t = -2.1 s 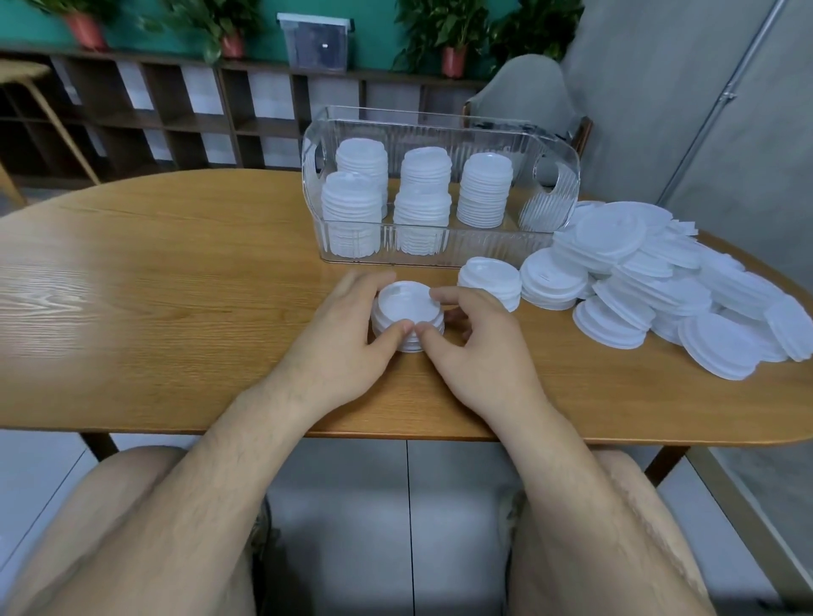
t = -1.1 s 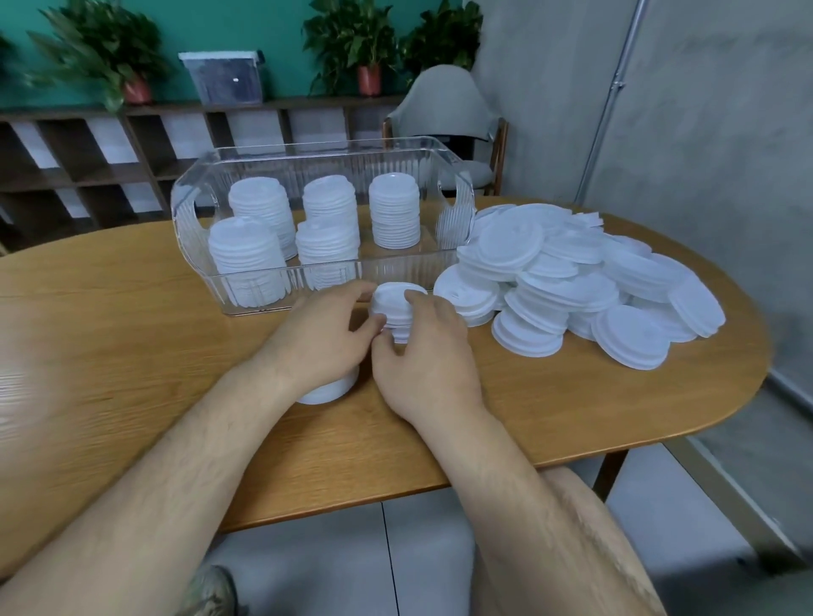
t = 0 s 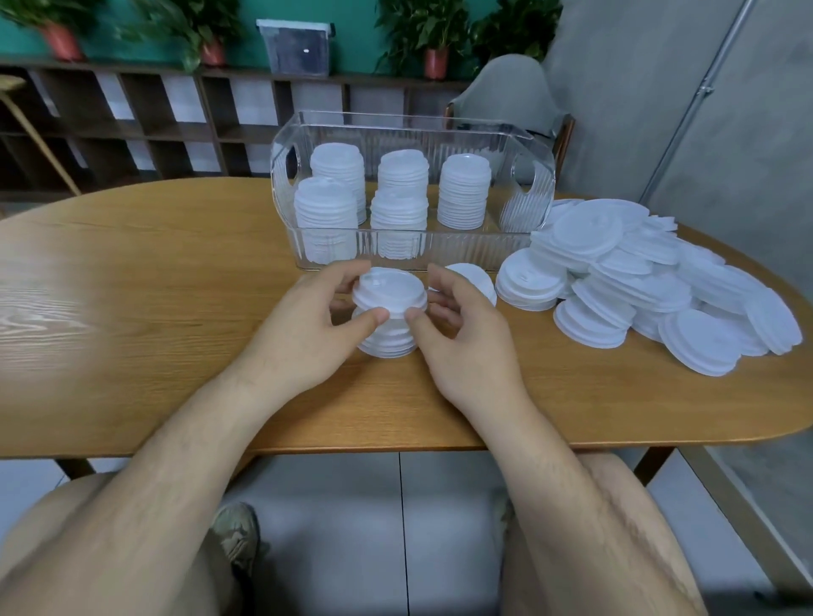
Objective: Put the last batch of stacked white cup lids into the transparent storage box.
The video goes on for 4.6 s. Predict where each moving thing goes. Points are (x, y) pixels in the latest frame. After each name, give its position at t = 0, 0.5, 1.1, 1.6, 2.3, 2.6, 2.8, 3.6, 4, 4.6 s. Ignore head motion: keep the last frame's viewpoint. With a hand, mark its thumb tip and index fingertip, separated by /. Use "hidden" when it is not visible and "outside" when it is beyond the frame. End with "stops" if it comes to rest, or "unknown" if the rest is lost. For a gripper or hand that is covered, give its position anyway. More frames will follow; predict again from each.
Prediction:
tall stack of white cup lids: (389, 338) (389, 343) (430, 351) stops
small bunch of white cup lids: (389, 292) (390, 314) (426, 332) (426, 332) hidden hidden hidden hidden hidden hidden
small bunch of white cup lids: (471, 283) (471, 283) (471, 283) (459, 276) (434, 294) (424, 316) (424, 322) (427, 332) stops
small bunch of white cup lids: hidden hidden hidden hidden (466, 287) (466, 287) (466, 287) (466, 287) (463, 284) (446, 286)
left hand: (384, 310)/(373, 263) (386, 341)/(380, 286) (442, 268)/(440, 267) (424, 245)/(436, 259) (426, 308)/(419, 271) (413, 333)/(420, 293) (410, 342)/(418, 300) (451, 239)/(445, 261) (435, 247)/(442, 266) (437, 301)/(427, 254)
right hand: (411, 311)/(426, 265) (405, 334)/(411, 295) (478, 306)/(487, 277) (474, 298)/(483, 266) (455, 315)/(464, 281) (446, 333)/(448, 304) (444, 341)/(445, 313) (490, 299)/(492, 279) (484, 301)/(482, 279) (468, 310)/(471, 282)

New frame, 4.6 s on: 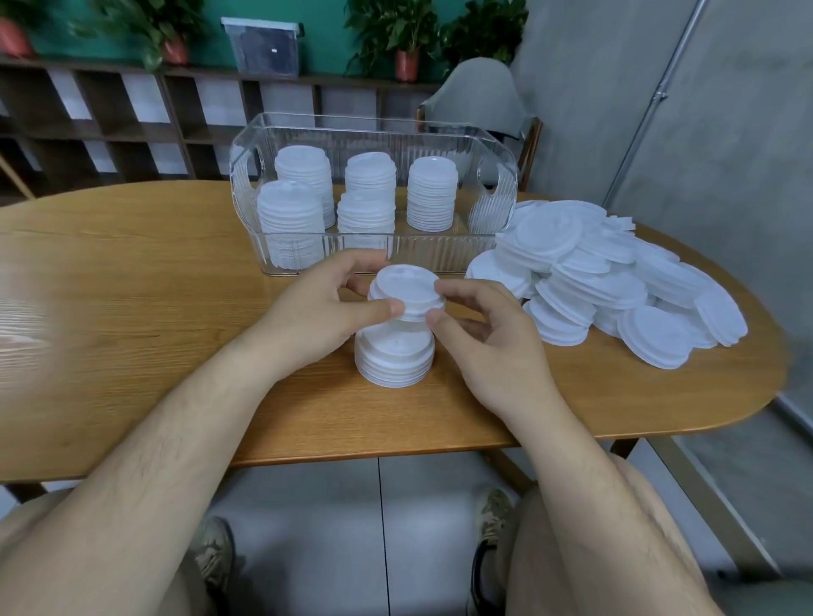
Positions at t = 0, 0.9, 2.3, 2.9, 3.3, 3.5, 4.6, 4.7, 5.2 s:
small bunch of white cup lids: (406, 291) (394, 326) hidden hidden hidden hidden hidden hidden hidden
small bunch of white cup lids: hidden (611, 279) (611, 279) (612, 273) (582, 275) (544, 284) (395, 322) (394, 325) (395, 329)
left hand: (401, 305)/(391, 257) (403, 354)/(400, 298) (568, 277)/(575, 251) (571, 284)/(582, 257) (551, 261)/(565, 227) (513, 261)/(532, 237) (380, 342)/(380, 295) (378, 344)/(380, 301) (382, 348)/(383, 304)
right hand: (432, 313)/(435, 285) (416, 346)/(416, 310) (602, 291)/(611, 265) (619, 283)/(611, 273) (593, 277)/(600, 251) (522, 310)/(552, 247) (404, 344)/(414, 297) (403, 347)/(413, 301) (404, 348)/(411, 303)

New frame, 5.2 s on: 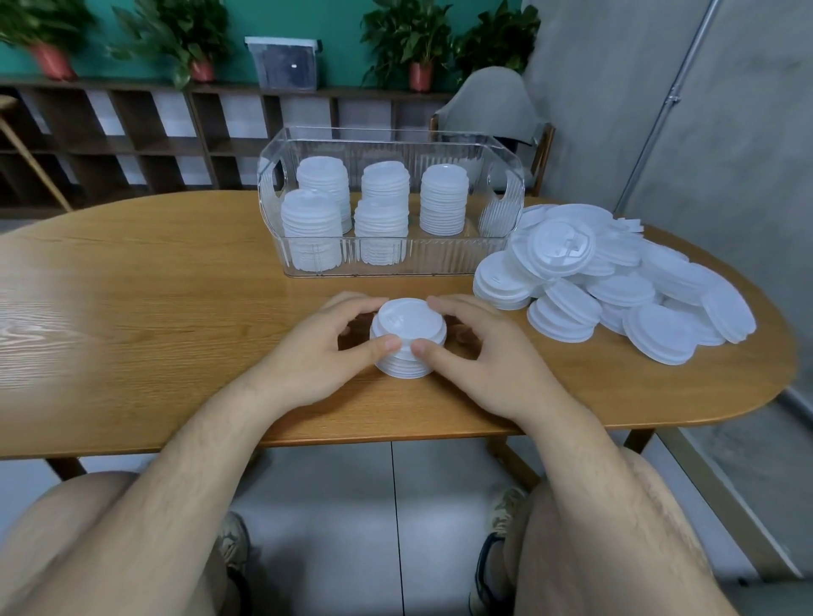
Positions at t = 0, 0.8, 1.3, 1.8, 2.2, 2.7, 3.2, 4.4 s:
small bunch of white cup lids: (560, 245) (553, 241) (557, 247) (510, 234) (421, 278) (409, 311) (409, 315) hidden
left hand: (396, 341)/(397, 302) (545, 260)/(544, 225) (542, 252)/(537, 233) (510, 251)/(503, 207) (421, 297)/(412, 258) (406, 328)/(397, 294) (409, 325)/(394, 292) (514, 276)/(509, 240)
right hand: (416, 342)/(423, 301) (564, 260)/(585, 236) (566, 267)/(597, 241) (527, 258)/(547, 226) (439, 301)/(448, 262) (427, 331)/(428, 303) (431, 329)/(433, 302) (542, 282)/(559, 259)

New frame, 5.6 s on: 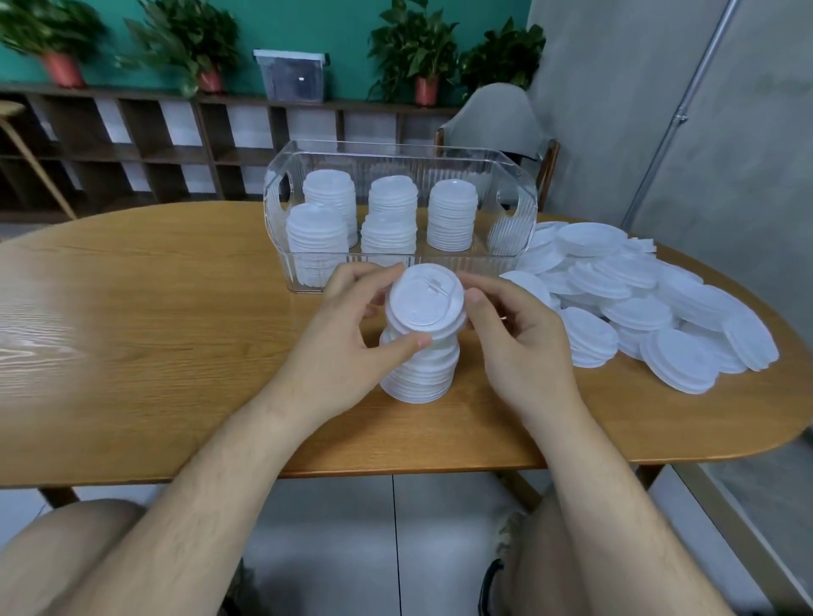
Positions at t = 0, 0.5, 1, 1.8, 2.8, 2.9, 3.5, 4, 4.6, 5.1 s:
tall stack of white cup lids: (419, 371) (419, 371) (419, 371) (419, 371) (419, 371) (469, 382) (431, 352) (439, 344) stops
small bunch of white cup lids: (426, 301) (420, 334) (431, 339) (462, 352) hidden hidden hidden hidden hidden hidden
small bunch of white cup lids: (525, 288) (525, 288) (525, 288) (521, 295) (476, 335) (476, 340) (435, 314) stops
small bunch of white cup lids: (680, 359) (680, 359) (680, 359) (680, 359) (680, 359) (680, 359) (680, 359) (680, 359) (690, 355) (628, 328)
left hand: (424, 338)/(407, 266) (423, 360)/(418, 310) (441, 361)/(432, 314) (499, 254)/(503, 277) (471, 346)/(460, 313) (464, 358)/(459, 317) (428, 330)/(420, 282) (639, 366)/(633, 337) (670, 358)/(661, 322) (612, 336)/(599, 299)
right hand: (471, 293)/(454, 274) (447, 350)/(441, 323) (462, 344)/(453, 329) (522, 316)/(540, 288) (495, 359)/(499, 325) (498, 360)/(497, 329) (462, 331)/(462, 298) (663, 355)/(672, 327) (679, 371)/(699, 358) (618, 347)/(644, 315)

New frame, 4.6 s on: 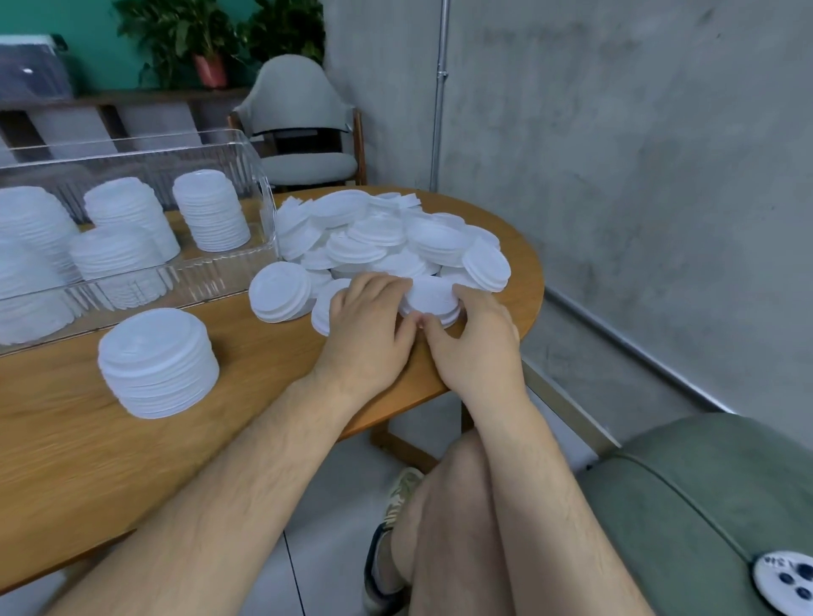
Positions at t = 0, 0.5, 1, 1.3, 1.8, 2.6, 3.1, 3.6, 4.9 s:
small bunch of white cup lids: (429, 298) (334, 297) (117, 312) (103, 324) (114, 338) (122, 343) (122, 343) (122, 343) hidden
small bunch of white cup lids: (340, 303) (340, 303) (340, 303) (340, 303) (340, 303) (340, 303) (348, 302) (350, 304) (123, 316)
left hand: (414, 306)/(406, 274) (324, 308)/(315, 273) (123, 334)/(103, 296) (106, 343)/(90, 310) (117, 352)/(107, 322) (157, 349)/(147, 310) (342, 298)/(329, 275) (337, 306)/(325, 281) (93, 338)/(78, 310)
right hand: (424, 316)/(444, 297) (340, 316)/(365, 276) (164, 329)/(185, 280) (147, 338)/(169, 299) (159, 348)/(177, 311) (195, 347)/(204, 305) (351, 311)/(366, 283) (357, 307)/(375, 283) (142, 336)/(148, 302)

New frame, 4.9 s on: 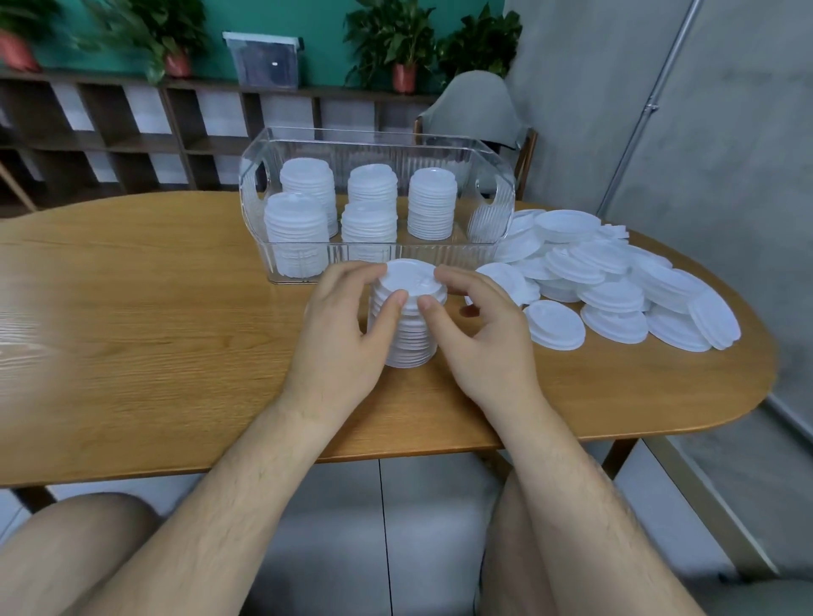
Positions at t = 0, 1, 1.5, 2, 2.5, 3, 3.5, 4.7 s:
small bunch of white cup lids: (409, 279) (412, 291) (415, 295) (415, 295) hidden hidden hidden hidden
small bunch of white cup lids: (554, 325) (554, 325) (568, 327) (559, 328) (510, 276) (415, 271) (390, 279) (382, 286)
left hand: (398, 292)/(385, 266) (410, 299)/(398, 272) (534, 323)/(525, 296) (548, 336)/(536, 324) (500, 291)/(485, 255) (403, 284)/(389, 253) (382, 288)/(366, 261) (489, 305)/(479, 284)
right hand: (426, 300)/(433, 274) (439, 304)/(442, 275) (556, 328)/(566, 300) (569, 332)/(580, 310) (530, 301)/(542, 261) (439, 290)/(442, 265) (409, 293)/(412, 269) (500, 295)/(504, 262)

